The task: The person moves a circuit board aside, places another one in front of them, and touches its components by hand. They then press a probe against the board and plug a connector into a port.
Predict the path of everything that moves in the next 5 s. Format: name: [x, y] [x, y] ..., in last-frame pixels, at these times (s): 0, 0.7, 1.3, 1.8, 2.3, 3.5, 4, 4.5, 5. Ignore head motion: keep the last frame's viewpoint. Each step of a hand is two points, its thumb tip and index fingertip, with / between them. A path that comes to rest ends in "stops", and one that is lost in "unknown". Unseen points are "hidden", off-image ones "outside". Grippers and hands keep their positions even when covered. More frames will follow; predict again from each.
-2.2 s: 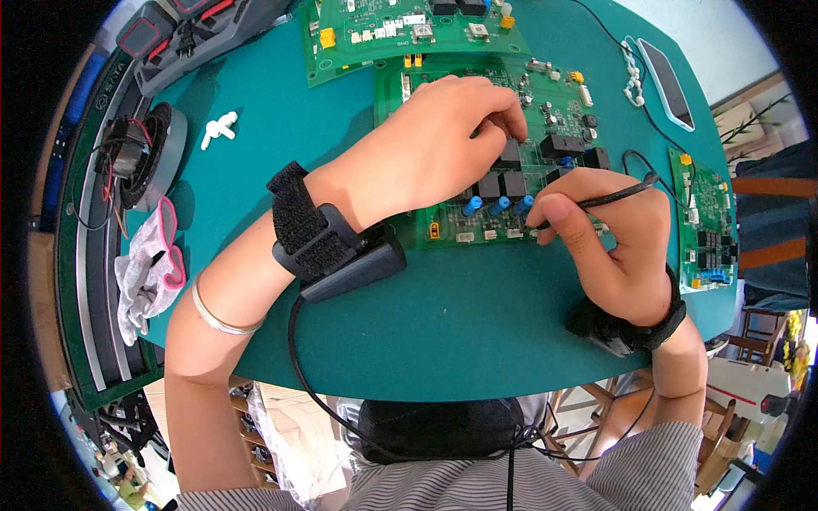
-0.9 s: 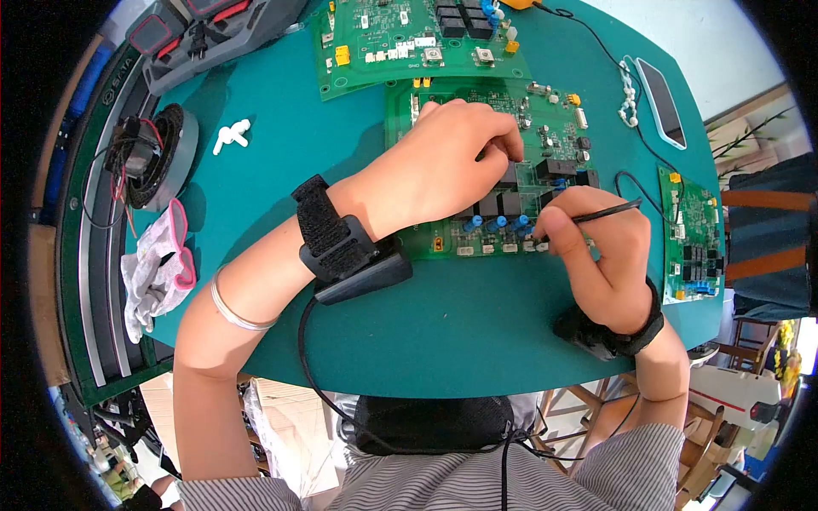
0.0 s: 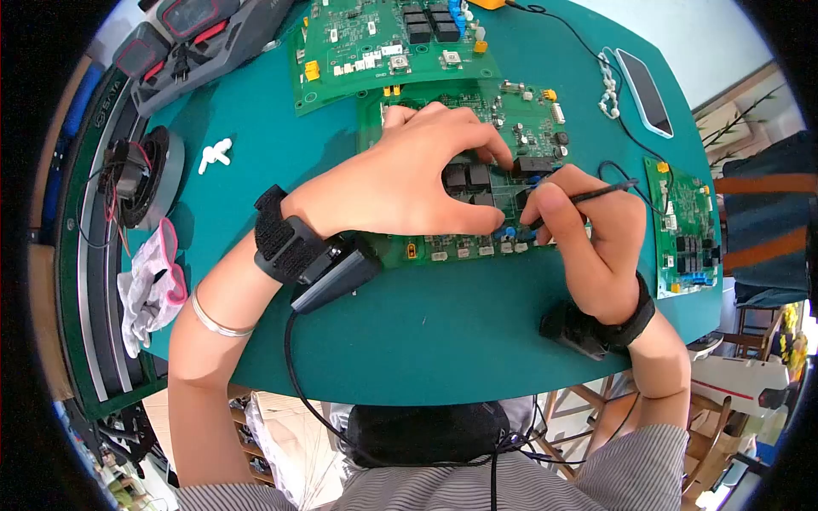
black test probe with cable: [579, 198] [565, 209] [568, 207] [555, 235] [557, 204] [575, 236] [569, 238] [571, 237] [580, 234]
right hand: [527, 196]/[541, 225] [513, 207]/[530, 222] [517, 204]/[525, 212] [499, 225]/[515, 222] [507, 208]/[516, 212] [536, 244]/[541, 231] [530, 248]/[536, 237] [532, 249]/[539, 237] [540, 240]/[550, 232]

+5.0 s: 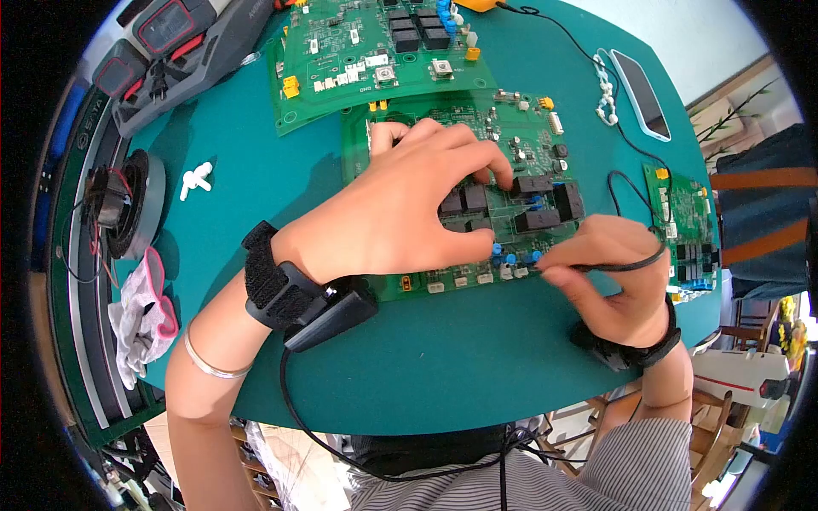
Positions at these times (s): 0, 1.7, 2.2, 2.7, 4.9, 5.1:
black test probe with cable: [585, 267] [589, 254] [590, 249] [591, 249] [600, 252] [588, 258]
right hand: [543, 274]/[554, 266] [553, 261]/[561, 259] [555, 256]/[561, 258] [559, 252]/[566, 258] [564, 248]/[566, 251] [555, 259]/[559, 257]

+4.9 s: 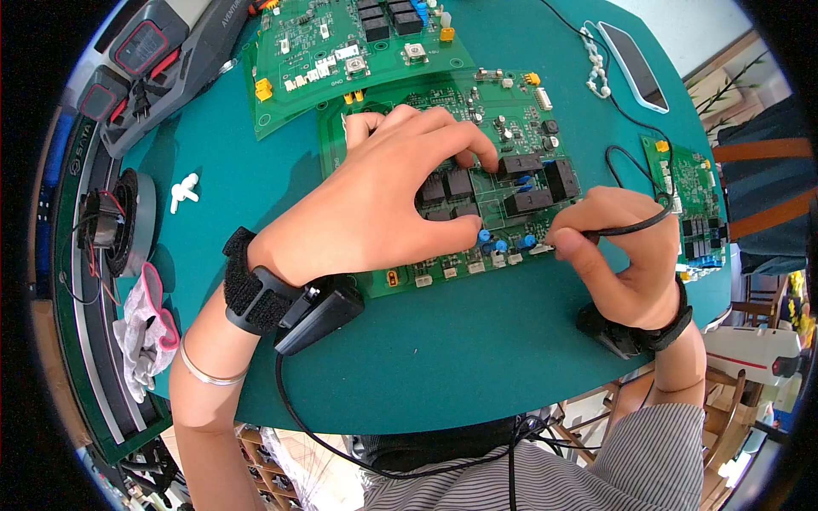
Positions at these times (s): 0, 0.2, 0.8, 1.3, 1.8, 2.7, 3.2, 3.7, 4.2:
black test probe with cable: [597, 233] [584, 240] [591, 237] [589, 230] [592, 219] [588, 218] [584, 233] [591, 215] [594, 216]

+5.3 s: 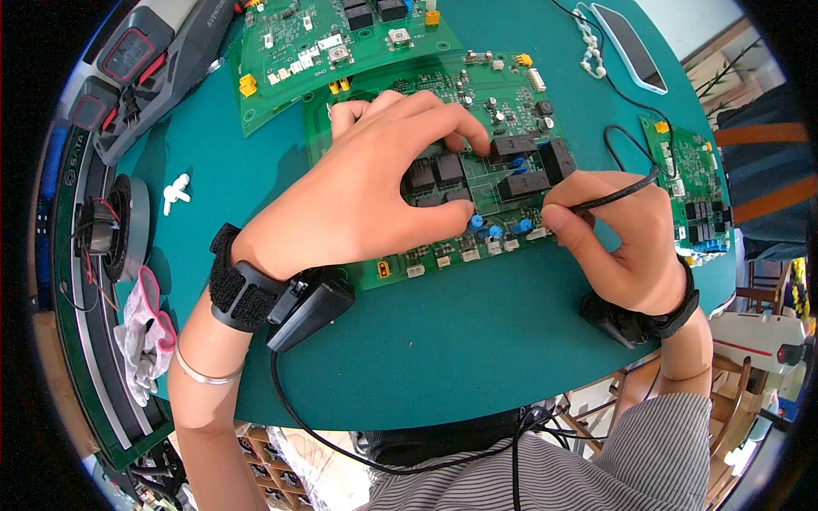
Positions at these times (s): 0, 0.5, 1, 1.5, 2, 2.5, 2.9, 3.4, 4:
green circuit board with black relays: [440, 164] [440, 164] [440, 164] [440, 164] [440, 164] [447, 157] [432, 188] [422, 200] [422, 198]
black test probe with cable: [587, 206] [596, 205] [591, 210] [584, 212] [600, 209] [619, 223] [596, 225] [605, 243] [613, 277]
left hand: [443, 213]/[464, 150] [446, 213]/[467, 149] [445, 211]/[469, 147] [442, 211]/[469, 150] [444, 220]/[473, 153] [441, 237]/[467, 180] [386, 266]/[427, 208] [415, 301]/[461, 180] [472, 246]/[508, 203]
right hand: [550, 216]/[566, 223] [552, 216]/[560, 220] [549, 218]/[554, 217] [543, 224]/[555, 226] [552, 219]/[561, 217] [565, 222]/[582, 223] [548, 241]/[549, 236] [563, 248]/[557, 258] [559, 296]/[567, 290]

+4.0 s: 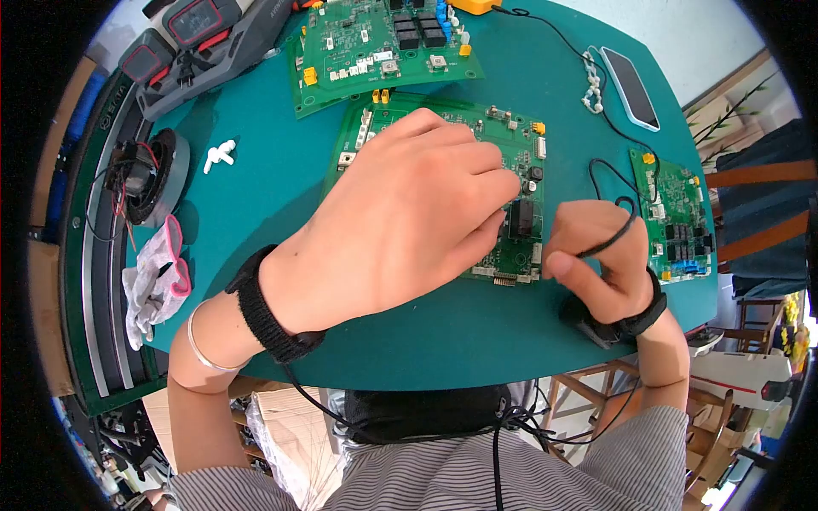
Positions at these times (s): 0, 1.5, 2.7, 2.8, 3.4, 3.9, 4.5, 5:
black test probe with cable: [584, 254] [548, 266] [551, 263] [545, 270] [560, 267] [560, 262] [557, 260] [573, 243]
left hand: [477, 219]/[506, 189] [470, 200]/[482, 193] [474, 197]/[482, 189] [473, 196]/[482, 189] [474, 198]/[482, 190] [471, 201]/[483, 191] [471, 196]/[482, 189] [472, 193]/[482, 187]
right hand: [541, 265]/[548, 264] [511, 281]/[515, 273] [511, 280]/[521, 272] [508, 285]/[518, 277] [514, 277]/[523, 271] [515, 275]/[523, 269] [513, 274]/[523, 268] [531, 249]/[542, 254]

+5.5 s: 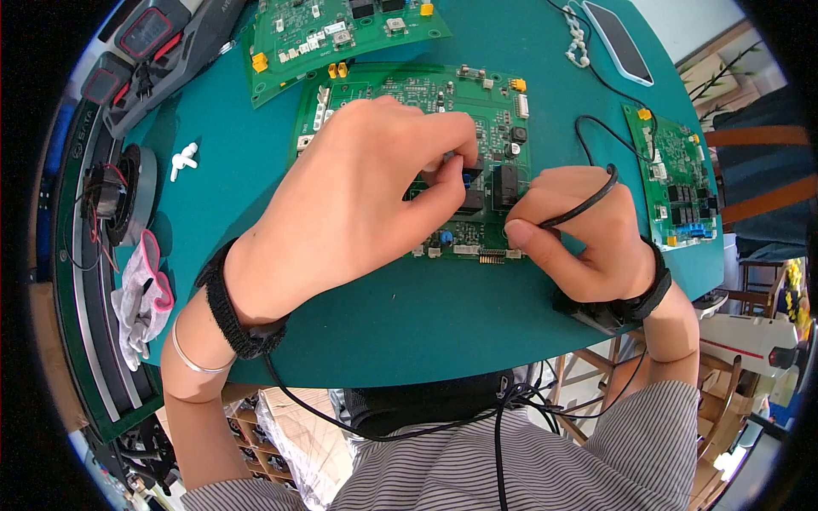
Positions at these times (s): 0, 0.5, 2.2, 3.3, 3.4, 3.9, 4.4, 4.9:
black test probe with cable: [555, 221] [538, 217] [554, 212] [551, 187] [551, 188] [562, 185] [574, 181] [555, 182]
right hand: [506, 237]/[517, 235] [503, 232]/[534, 241] [506, 225]/[547, 238] [515, 195]/[549, 216] [512, 195]/[551, 218] [516, 191]/[553, 213] stops

